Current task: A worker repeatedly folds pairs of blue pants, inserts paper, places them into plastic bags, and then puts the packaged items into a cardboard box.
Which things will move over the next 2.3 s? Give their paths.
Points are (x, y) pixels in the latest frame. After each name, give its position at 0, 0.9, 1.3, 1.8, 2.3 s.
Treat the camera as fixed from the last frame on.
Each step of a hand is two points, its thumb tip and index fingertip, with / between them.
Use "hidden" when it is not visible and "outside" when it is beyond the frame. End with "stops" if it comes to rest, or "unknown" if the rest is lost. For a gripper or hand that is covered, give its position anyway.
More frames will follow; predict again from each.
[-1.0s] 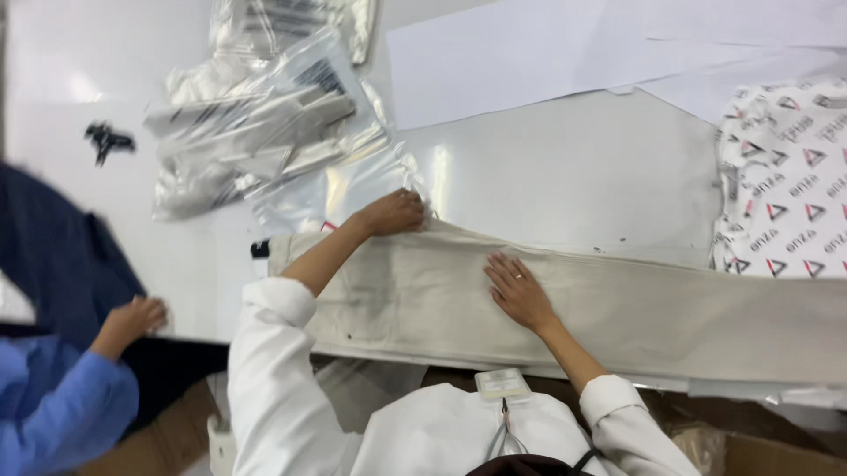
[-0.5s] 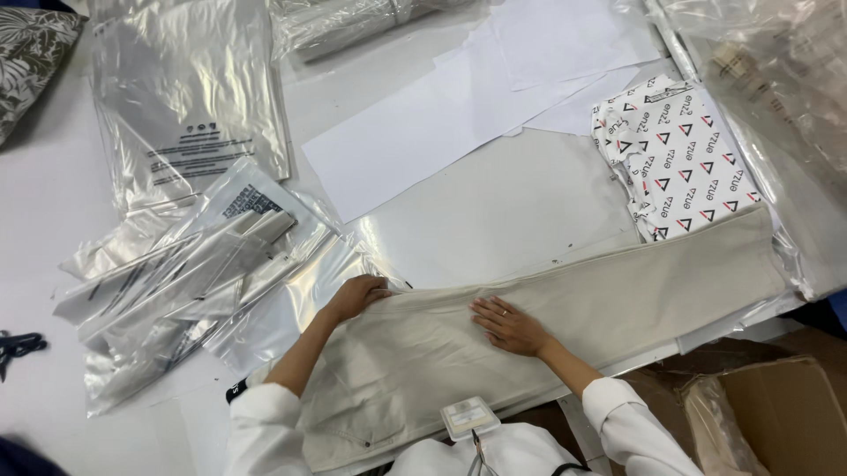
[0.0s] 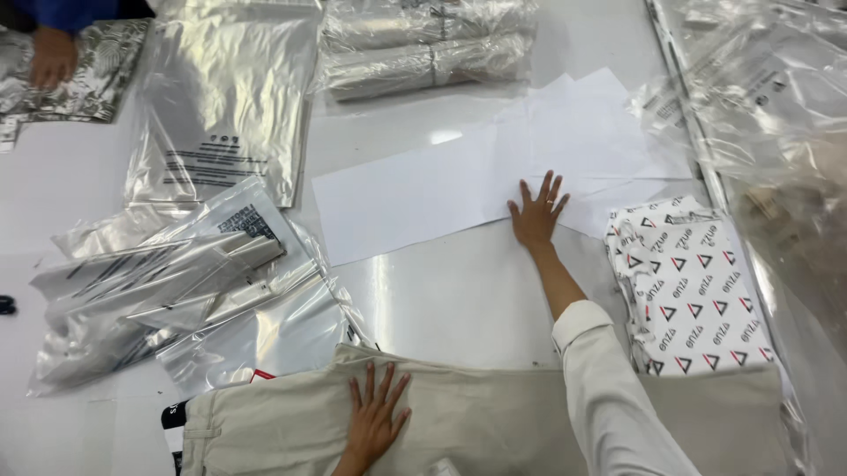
white paper sheet: (562, 152) (329, 423) (306, 440) (306, 447) (311, 447)
left hand: (412, 414)/(409, 380) (257, 447)/(244, 439) (237, 443)/(226, 429) (227, 414)/(231, 403) (215, 422)/(213, 419)
right hand: (508, 206)/(521, 183) outside/(359, 455) (383, 397)/(382, 390) (383, 406)/(383, 392) (393, 398)/(403, 394)

